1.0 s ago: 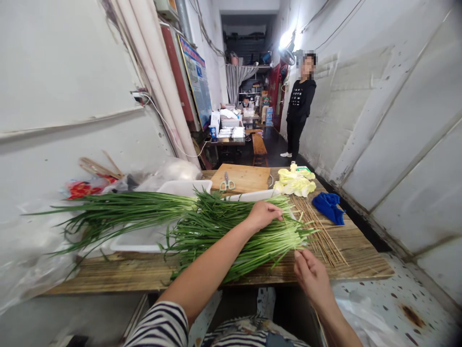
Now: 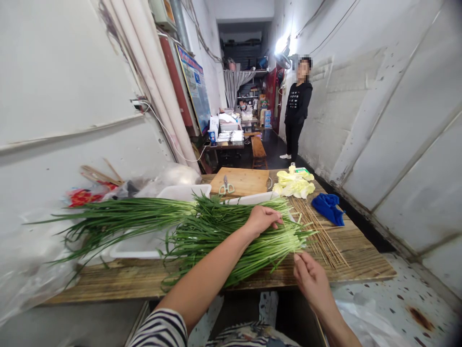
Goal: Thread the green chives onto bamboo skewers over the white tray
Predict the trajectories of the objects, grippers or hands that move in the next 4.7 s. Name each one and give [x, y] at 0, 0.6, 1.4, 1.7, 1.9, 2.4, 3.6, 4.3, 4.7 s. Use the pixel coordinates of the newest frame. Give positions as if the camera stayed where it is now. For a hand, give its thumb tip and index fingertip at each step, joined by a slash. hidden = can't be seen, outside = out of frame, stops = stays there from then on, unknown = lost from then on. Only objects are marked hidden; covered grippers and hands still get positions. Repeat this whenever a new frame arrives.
left hand: [281, 216]/[283, 218] [281, 216]/[283, 219] [281, 215]/[283, 220] [281, 214]/[282, 218] [281, 214]/[282, 218] [280, 214]/[282, 218] [281, 215]/[281, 219] [280, 217]/[281, 220] [283, 227]/[284, 229]
right hand: [293, 255]/[292, 264] [294, 255]/[290, 261] [294, 255]/[289, 260] [294, 255]/[289, 259] [294, 256]/[289, 258] [294, 256]/[288, 256] [294, 256]/[287, 255] [294, 258]/[288, 254] [293, 254]/[293, 263]

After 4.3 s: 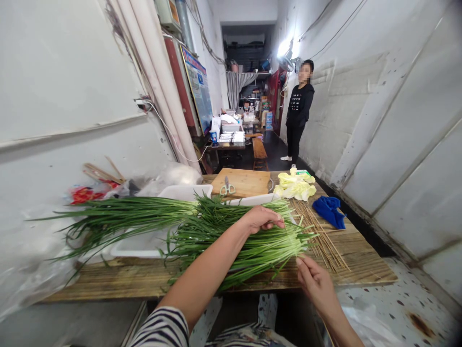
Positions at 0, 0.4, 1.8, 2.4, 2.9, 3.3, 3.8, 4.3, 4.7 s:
left hand: [282, 219]/[283, 222] [284, 229]/[286, 232] [278, 215]/[282, 216] [280, 217]/[283, 219] [281, 218]/[284, 221] [283, 230]/[282, 232] [280, 222]/[281, 223] [281, 222]/[281, 222] [282, 218]/[281, 219]
right hand: [296, 260]/[289, 256] [294, 257]/[294, 266] [295, 258]/[289, 258] [295, 257]/[288, 256] [294, 258]/[288, 256] [294, 256]/[289, 259] stops

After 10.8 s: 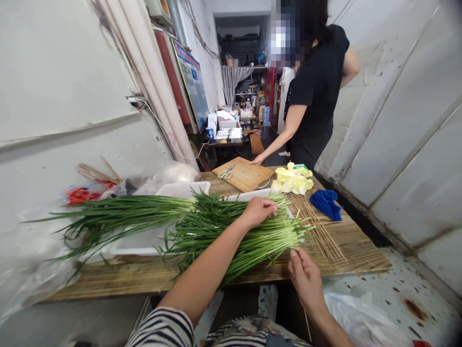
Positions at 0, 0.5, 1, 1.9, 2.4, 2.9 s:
left hand: [277, 208]/[280, 209] [278, 212]/[281, 214] [279, 213]/[281, 215] [277, 213]/[280, 215] [279, 220]/[283, 223] [280, 217]/[282, 219]

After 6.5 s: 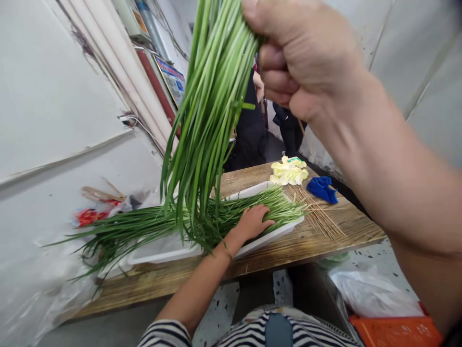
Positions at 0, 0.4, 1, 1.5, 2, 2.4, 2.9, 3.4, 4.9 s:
bunch of green chives: [208, 111] [202, 189] [248, 226] [259, 224] [256, 227] [257, 225] [261, 224] stops
bamboo skewer: [300, 123] [299, 207] [301, 252] [308, 246] [312, 246] [310, 240] [314, 242] stops
left hand: [275, 222]/[271, 213] [235, 222]/[229, 202] [184, 219]/[184, 214] [258, 204]/[257, 203] [262, 200]/[263, 199] [271, 193]/[274, 192] [280, 189]/[282, 191] stops
right hand: [248, 14]/[278, 31] [281, 137]/[294, 154] [291, 214]/[297, 224] [291, 213]/[295, 218] stops

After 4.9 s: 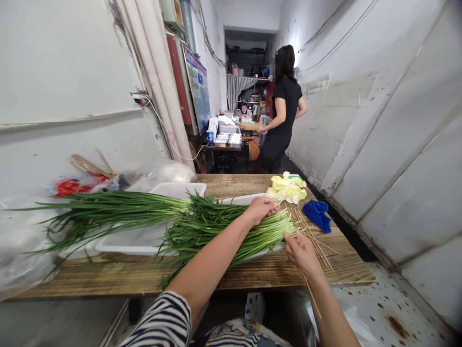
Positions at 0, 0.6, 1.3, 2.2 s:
left hand: [278, 205]/[279, 209] [280, 207]/[279, 210] [265, 203]/[267, 208] [268, 208]/[268, 210]

